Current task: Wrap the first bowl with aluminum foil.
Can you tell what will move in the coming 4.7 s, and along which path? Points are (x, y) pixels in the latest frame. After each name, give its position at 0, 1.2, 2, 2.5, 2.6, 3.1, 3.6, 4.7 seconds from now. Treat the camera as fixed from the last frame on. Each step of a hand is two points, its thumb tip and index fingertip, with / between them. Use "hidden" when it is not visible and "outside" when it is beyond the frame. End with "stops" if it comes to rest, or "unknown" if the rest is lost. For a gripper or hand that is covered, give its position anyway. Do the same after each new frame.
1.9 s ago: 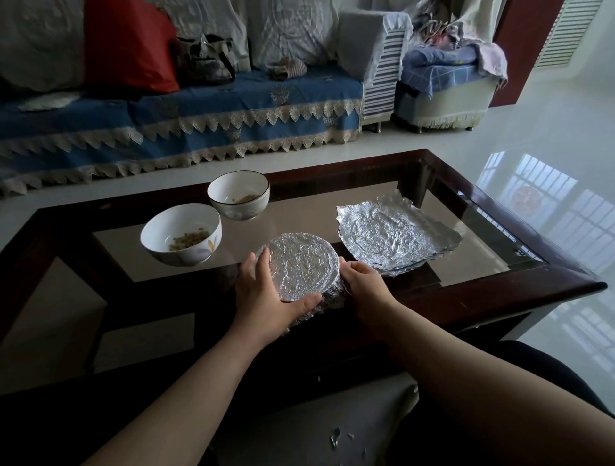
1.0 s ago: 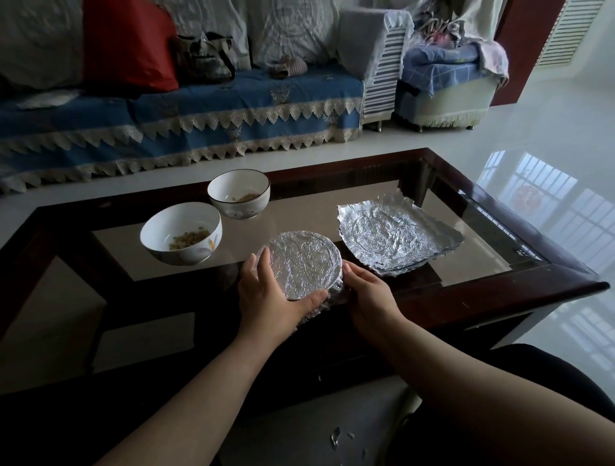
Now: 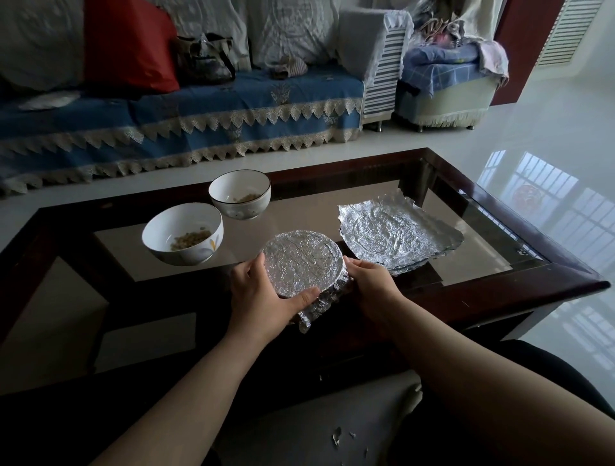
left hand: (315, 292)/(262, 250) (317, 286)/(262, 243) (315, 285)/(260, 239) (313, 292)/(261, 235) (314, 292)/(262, 235) (315, 290)/(265, 233) (314, 289)/(262, 234) (320, 284)/(260, 242)
right hand: (339, 261)/(333, 267) (353, 253)/(341, 256) (337, 243)/(340, 259) (339, 243)/(336, 257) (341, 244)/(338, 257) (339, 253)/(337, 253) (343, 252)/(326, 254) (343, 253)/(335, 258)

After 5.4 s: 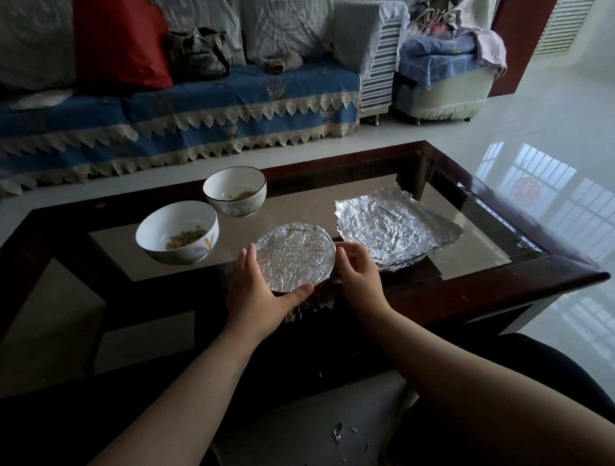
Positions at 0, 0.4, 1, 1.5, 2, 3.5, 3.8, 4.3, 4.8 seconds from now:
left hand: (310, 285)/(250, 241) (311, 285)/(248, 243) (315, 284)/(248, 246) (315, 280)/(260, 235) (310, 282)/(256, 238) (315, 275)/(267, 239) (315, 273)/(262, 238) (309, 280)/(251, 242) (303, 281)/(250, 241)
right hand: (337, 250)/(334, 249) (337, 251)/(333, 257) (337, 251)/(329, 247) (332, 254)/(334, 253) (334, 256)/(326, 261) (328, 263)/(324, 256) (336, 258)/(331, 254) stops

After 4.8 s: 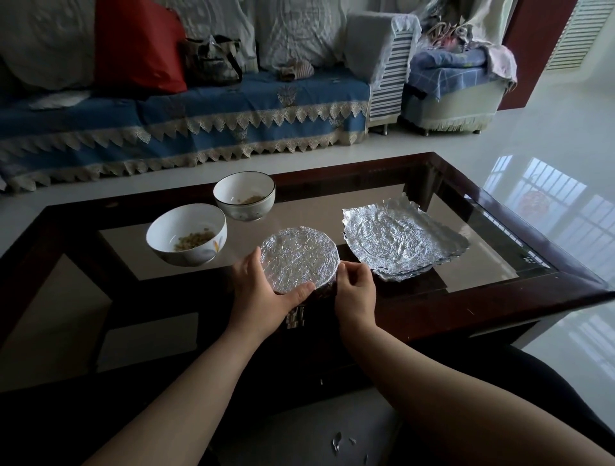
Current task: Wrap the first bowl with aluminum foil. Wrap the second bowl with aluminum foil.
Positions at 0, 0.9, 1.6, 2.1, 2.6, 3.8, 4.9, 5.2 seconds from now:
foil-covered bowl: (300, 260) (298, 264) (302, 264) (299, 264) (307, 259) (287, 250) (263, 210) (277, 205)
left hand: (309, 287)/(258, 246) (310, 289)/(261, 254) (312, 290)/(259, 251) (311, 287)/(257, 250) (313, 285)/(252, 253) (306, 277)/(246, 245) (182, 235)/(174, 245) (188, 242)/(169, 253)
right hand: (339, 264)/(338, 266) (336, 269)/(336, 268) (335, 269)/(335, 268) (334, 284)/(330, 262) (331, 267)/(329, 273) (333, 268)/(331, 264) (318, 218)/(318, 229) (329, 208)/(323, 224)

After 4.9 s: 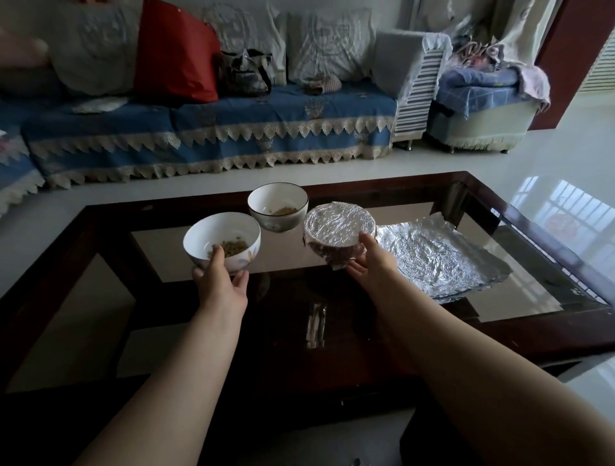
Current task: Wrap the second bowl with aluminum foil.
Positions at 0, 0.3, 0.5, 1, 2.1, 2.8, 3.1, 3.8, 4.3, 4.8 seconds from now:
foil-covered bowl: (339, 232) (343, 225) (344, 227) (360, 225) stops
white bowl with yellow flower pattern: (222, 242) (223, 242) (230, 250) (315, 289) (355, 304) (356, 306) hidden hidden hidden hidden
aluminum foil sheet: (438, 255) (438, 255) (438, 255) (443, 255) (445, 263) (396, 225) (352, 284) stops
left hand: (220, 243)/(210, 252) (225, 251)/(203, 260) (231, 261)/(221, 259) (298, 302)/(296, 289) (308, 280)/(308, 271) (287, 255)/(314, 271) (300, 253)/(298, 278) (351, 258)/(335, 229) (371, 292)/(356, 256) (357, 282)/(341, 250)
right hand: (354, 234)/(352, 245) (365, 224)/(356, 240) (366, 232)/(360, 254) (400, 283)/(412, 251) (438, 267)/(430, 280) (394, 287)/(385, 270) (337, 345)/(327, 330) (398, 247)/(408, 233) (394, 285)/(410, 295) (386, 283)/(401, 265)

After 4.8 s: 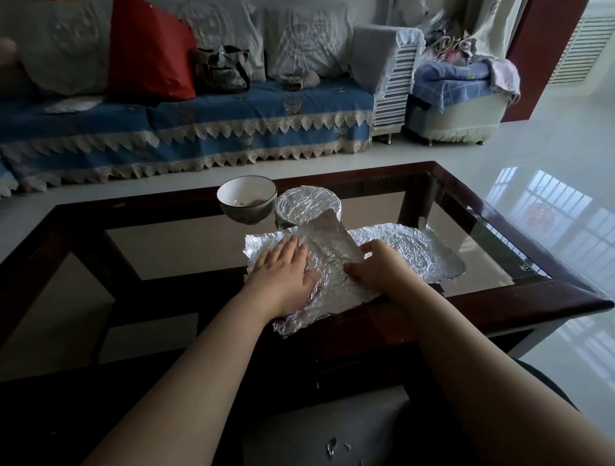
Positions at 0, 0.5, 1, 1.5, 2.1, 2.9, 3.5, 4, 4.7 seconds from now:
aluminum foil sheet: (317, 271) (308, 274) (308, 279) (309, 290) (310, 288) (304, 283) (303, 280) (314, 284) (317, 287)
left hand: (315, 265)/(303, 237) (310, 269)/(303, 237) (312, 268)/(302, 235) (306, 272)/(304, 240) (306, 275)/(309, 243) (305, 288)/(297, 236) (306, 333)/(292, 243) (317, 251)/(307, 222) (341, 285)/(333, 246)
right hand: (344, 265)/(360, 249) (303, 254)/(296, 230) (305, 255)/(303, 233) (309, 252)/(303, 239) (300, 281)/(312, 245) (298, 318)/(310, 256) (298, 318)/(308, 260) (332, 247)/(347, 229) (341, 264)/(333, 263)

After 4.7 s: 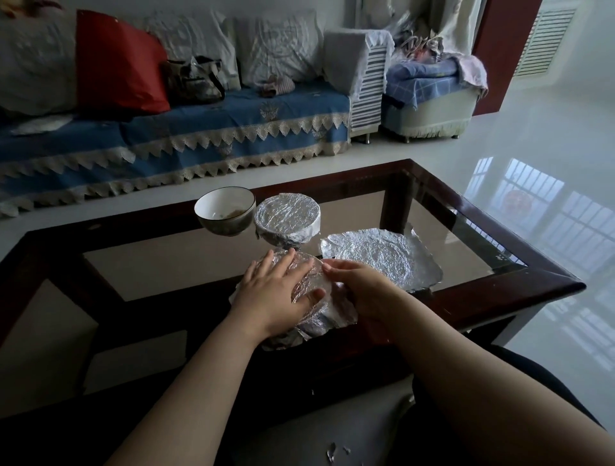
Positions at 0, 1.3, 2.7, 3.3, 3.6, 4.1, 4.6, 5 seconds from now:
aluminum foil sheet: (300, 295) (295, 295) (288, 299) (287, 300) (287, 299) (288, 299) (288, 303) (288, 304)
left hand: (322, 291)/(313, 253) (324, 295)/(320, 256) (309, 287)/(307, 258) (309, 288)/(306, 260) (307, 288)/(306, 259) (310, 288)/(305, 260) (305, 289)/(299, 260) (303, 288)/(297, 260)
right hand: (322, 270)/(315, 269) (325, 264)/(331, 283) (320, 268)/(316, 268) (321, 272)/(327, 285) (323, 269)/(331, 289) (323, 272)/(330, 296) (337, 259)/(328, 274) (325, 274)/(322, 280)

